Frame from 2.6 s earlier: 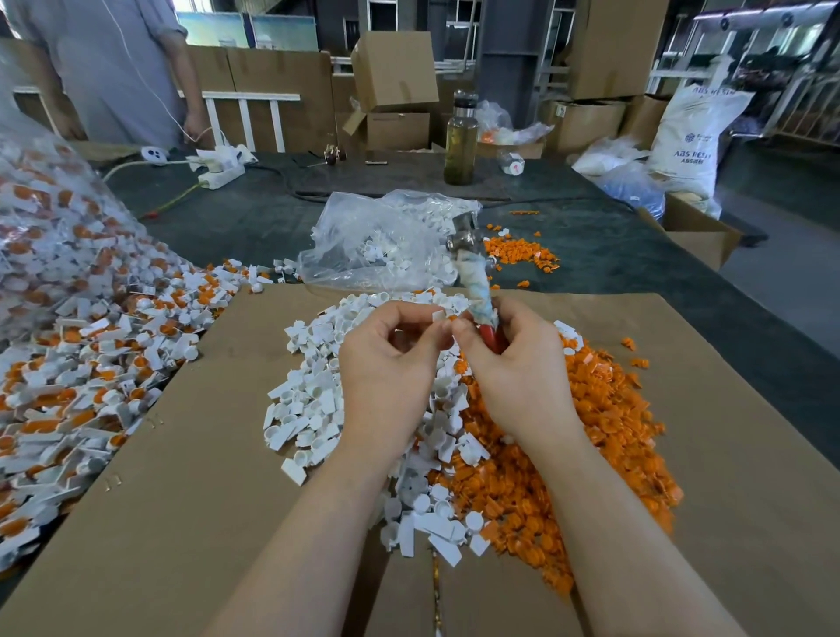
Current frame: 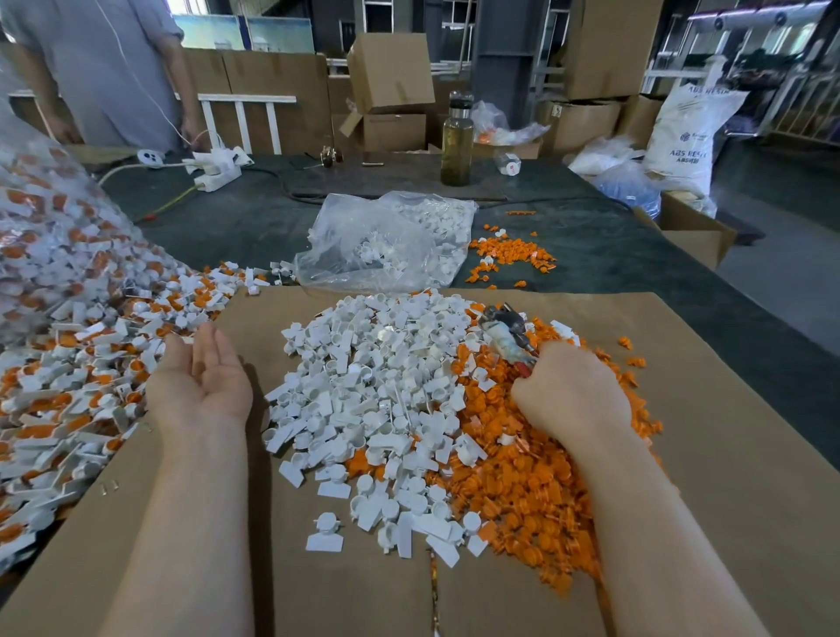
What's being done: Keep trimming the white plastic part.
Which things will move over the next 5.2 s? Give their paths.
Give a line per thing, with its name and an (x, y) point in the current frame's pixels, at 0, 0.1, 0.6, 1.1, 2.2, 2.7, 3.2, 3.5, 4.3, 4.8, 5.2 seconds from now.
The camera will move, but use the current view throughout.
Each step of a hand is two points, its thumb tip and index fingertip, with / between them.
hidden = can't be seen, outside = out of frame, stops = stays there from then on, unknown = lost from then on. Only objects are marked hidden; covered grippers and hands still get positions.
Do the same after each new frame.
red-handled pliers wrapped in tape: (508, 345) (506, 350) (490, 356) (497, 331) (492, 290) (485, 290) (481, 290) (481, 290) (472, 289) (464, 304) (450, 330)
small white plastic part: hidden hidden hidden hidden (425, 324) (440, 319) (445, 319) (445, 321) (433, 316) (399, 306) (384, 301)
small orange plastic cap: hidden hidden hidden hidden (463, 326) (455, 319) (457, 318) (456, 318) (445, 316) (415, 305) (399, 298)
left hand: (183, 341)/(199, 337) (186, 320)/(198, 322) (406, 359)/(400, 336) (406, 365)/(408, 361) (437, 330)/(437, 318) (447, 327)/(441, 320) (453, 327)/(451, 317) (451, 329)/(451, 318) (440, 319)/(434, 315) (408, 308)/(405, 308) (393, 303)/(390, 301)
right hand: (529, 376)/(541, 379) (525, 380)/(536, 383) (515, 385)/(523, 374) (510, 354)/(524, 357) (471, 320)/(474, 320) (463, 319)/(475, 312) (460, 323)/(468, 314) (458, 319)/(467, 315) (451, 317)/(459, 332) (447, 343)/(455, 338) (442, 377)/(451, 366)

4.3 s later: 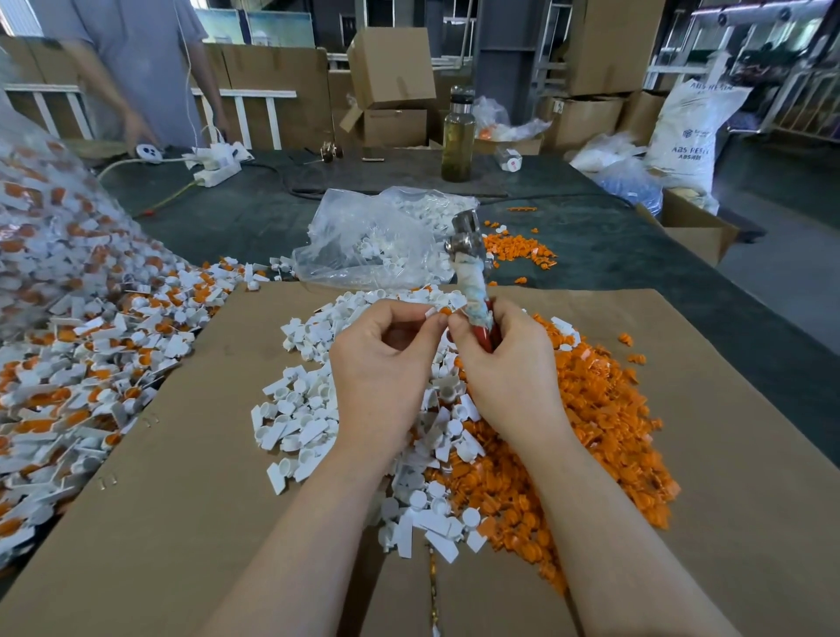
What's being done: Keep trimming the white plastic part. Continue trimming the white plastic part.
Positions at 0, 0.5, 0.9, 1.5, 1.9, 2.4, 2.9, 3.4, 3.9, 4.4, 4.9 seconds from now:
red-handled pliers wrapped in tape: (472, 284) (465, 300) (450, 326) (450, 333) (448, 334) (462, 321) (451, 319) (421, 318) (532, 314) (503, 335) (491, 312)
small white plastic part: (433, 311) (399, 301) (384, 296) (388, 298) (387, 298) (205, 337) hidden hidden hidden hidden hidden
small orange plastic cap: (445, 311) (415, 300) (399, 293) (402, 295) (400, 295) (211, 337) hidden hidden hidden hidden hidden
left hand: (440, 314)/(434, 310) (408, 303)/(405, 303) (393, 298)/(390, 296) (397, 301)/(397, 298) (398, 302)/(396, 298) (215, 343)/(221, 332) (458, 321)/(450, 316) (448, 319)/(439, 313) (406, 339)/(362, 327) (419, 361)/(394, 335) (411, 352)/(416, 331)
right hand: (451, 312)/(460, 327) (448, 339)/(455, 334) (441, 373)/(451, 361) (455, 376)/(450, 374) (465, 377)/(454, 380) (470, 355)/(481, 356) (459, 352)/(463, 333) (449, 356)/(439, 299) (562, 364)/(576, 354) (543, 373)/(544, 364) (490, 338)/(503, 342)

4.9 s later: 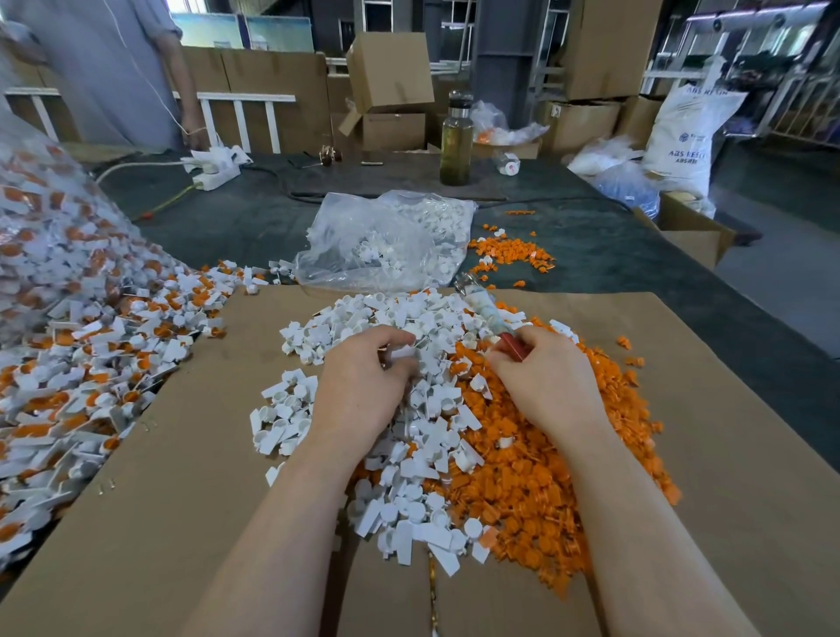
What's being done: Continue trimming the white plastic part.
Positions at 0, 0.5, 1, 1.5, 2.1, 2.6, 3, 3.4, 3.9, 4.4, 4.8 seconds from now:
red-handled pliers wrapped in tape: (490, 315) (502, 278) (499, 271) (490, 273) (490, 273) (497, 270) (492, 268) (477, 270) (454, 319) (464, 278) (469, 276)
small white plastic part: (402, 352) (406, 335) (423, 324) (428, 325) (442, 317) (448, 320) (446, 320) (426, 316) (381, 297) (427, 315) (431, 317)
small orange plastic cap: hidden hidden (462, 325) (453, 324) (453, 318) (459, 319) (455, 319) (439, 316) (397, 296) (439, 318) (442, 318)
left hand: (410, 355)/(414, 335) (421, 331)/(421, 314) (425, 323)/(425, 305) (432, 330)/(424, 325) (446, 324)/(441, 317) (452, 327)/(455, 313) (450, 327)/(453, 319) (434, 315)/(429, 319) (392, 301)/(387, 301) (430, 317)/(428, 319) (436, 318)/(432, 320)
right hand: (488, 342)/(502, 346) (481, 322)/(479, 322) (464, 324)/(468, 319) (455, 320)/(465, 323) (458, 314)/(470, 327) (459, 317)/(469, 326) (458, 317)/(458, 320) (460, 331)/(444, 320) (449, 373)/(445, 359) (442, 317)/(448, 326) (446, 313)/(449, 330)

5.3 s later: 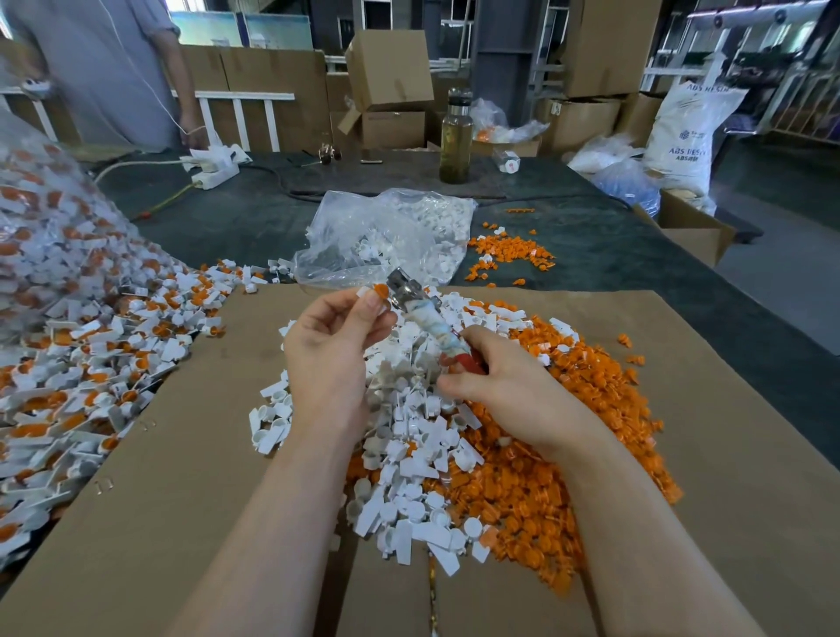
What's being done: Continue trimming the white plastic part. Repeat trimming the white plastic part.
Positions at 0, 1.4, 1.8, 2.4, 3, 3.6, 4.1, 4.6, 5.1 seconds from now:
red-handled pliers wrapped in tape: (434, 324) (428, 333) (464, 299) (498, 322) (483, 343) (496, 287) (521, 268) (497, 273) (517, 268)
small white plastic part: (365, 292) (367, 291) (241, 303) hidden hidden hidden hidden hidden hidden
small orange plastic cap: (381, 290) (380, 291) (241, 295) hidden hidden hidden hidden hidden hidden
small white plastic part: hidden hidden hidden hidden hidden (419, 323) (449, 349) (439, 324) (443, 314)
small orange plastic cap: hidden hidden hidden hidden hidden hidden (474, 311) (456, 330) (461, 318)
left hand: (377, 293)/(372, 293) (380, 295)/(374, 293) (236, 303)/(240, 304) (234, 308)/(240, 300) (395, 351)/(406, 348) (405, 325)/(418, 309) (465, 361)/(451, 341) (444, 332)/(438, 314) (442, 325)/(441, 306)
right hand: (430, 376)/(444, 363) (448, 369)/(458, 385) (465, 336)/(473, 352) (513, 352)/(524, 367) (506, 368)/(519, 363) (484, 325)/(495, 316) (476, 311)/(489, 308) (464, 317)/(472, 308) (470, 312)/(483, 300)

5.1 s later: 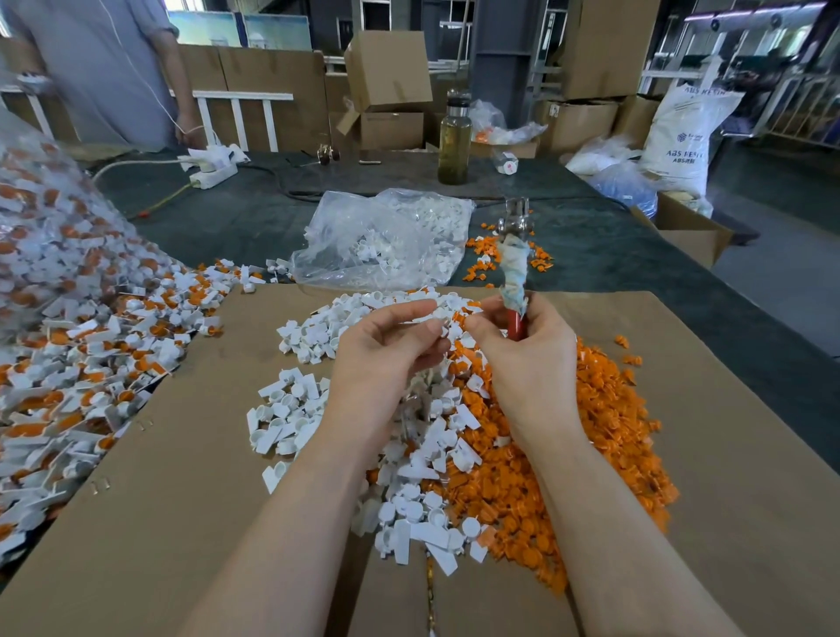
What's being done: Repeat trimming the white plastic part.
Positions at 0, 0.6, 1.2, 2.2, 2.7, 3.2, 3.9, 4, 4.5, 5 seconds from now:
red-handled pliers wrapped in tape: (514, 268) (504, 269) (483, 275) (483, 273) (476, 270) (451, 314) (456, 287) (453, 289) (437, 331) (434, 331)
small white plastic part: (441, 314) (419, 313) (441, 318) (442, 319) (429, 315) (384, 297) (430, 317) (423, 314) (375, 294) (374, 293)
small orange plastic cap: (459, 318) (452, 320) (451, 321) (450, 320) (441, 319) (400, 297) (444, 320) (437, 318) (390, 293) (388, 293)
left hand: (440, 325)/(439, 306) (429, 316)/(427, 311) (446, 324)/(447, 317) (448, 324)/(451, 316) (434, 314)/(430, 315) (394, 302)/(387, 301) (433, 321)/(430, 319) (428, 317)/(424, 317) (384, 301)/(381, 300) (385, 299)/(382, 298)
right hand: (469, 313)/(481, 301) (460, 313)/(477, 307) (458, 314)/(479, 300) (453, 312)/(471, 298) (461, 319)/(455, 303) (448, 366)/(453, 355) (440, 319)/(447, 306) (441, 323)/(448, 307) (437, 379)/(445, 363) (452, 370)/(452, 381)

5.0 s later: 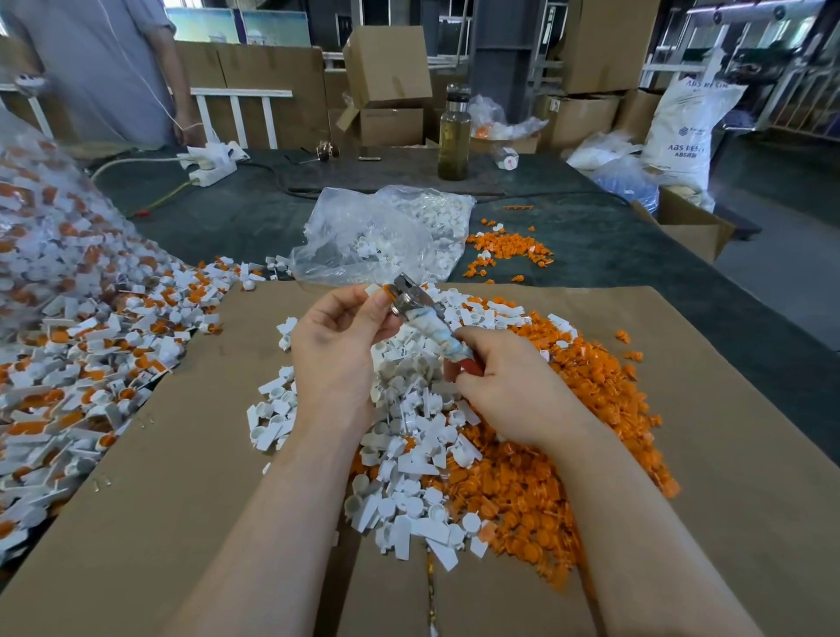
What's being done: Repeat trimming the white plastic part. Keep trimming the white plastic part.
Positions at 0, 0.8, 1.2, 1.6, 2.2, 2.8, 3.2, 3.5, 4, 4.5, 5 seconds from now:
red-handled pliers wrapped in tape: (433, 327) (500, 333) (490, 347) (486, 344) (501, 286) (470, 290) (473, 278) (468, 281) (478, 277) (467, 277) (461, 280)
small white plastic part: hidden hidden hidden hidden (404, 316) (405, 312) (428, 313) (426, 312) (445, 311) (441, 314) (431, 309)
small orange plastic cap: hidden hidden hidden hidden hidden (462, 324) (451, 317) (446, 320) (456, 311) (455, 313) (443, 312)
left hand: (384, 295)/(381, 294) (201, 341)/(204, 329) (303, 316)/(286, 302) (369, 355)/(370, 350) (402, 327)/(406, 305) (408, 313)/(419, 308) (435, 317)/(428, 310) (435, 317)/(428, 314) (453, 316)/(454, 305) (451, 318)/(446, 310) (437, 312)/(433, 310)
right hand: (452, 366)/(452, 377) (523, 364)/(531, 368) (514, 373)/(529, 367) (508, 369)/(522, 358) (490, 325)/(495, 322) (460, 324)/(467, 307) (452, 319)/(465, 295) (452, 320)/(458, 301) (462, 313)/(471, 296) (460, 319)/(456, 297) (446, 313)/(461, 335)

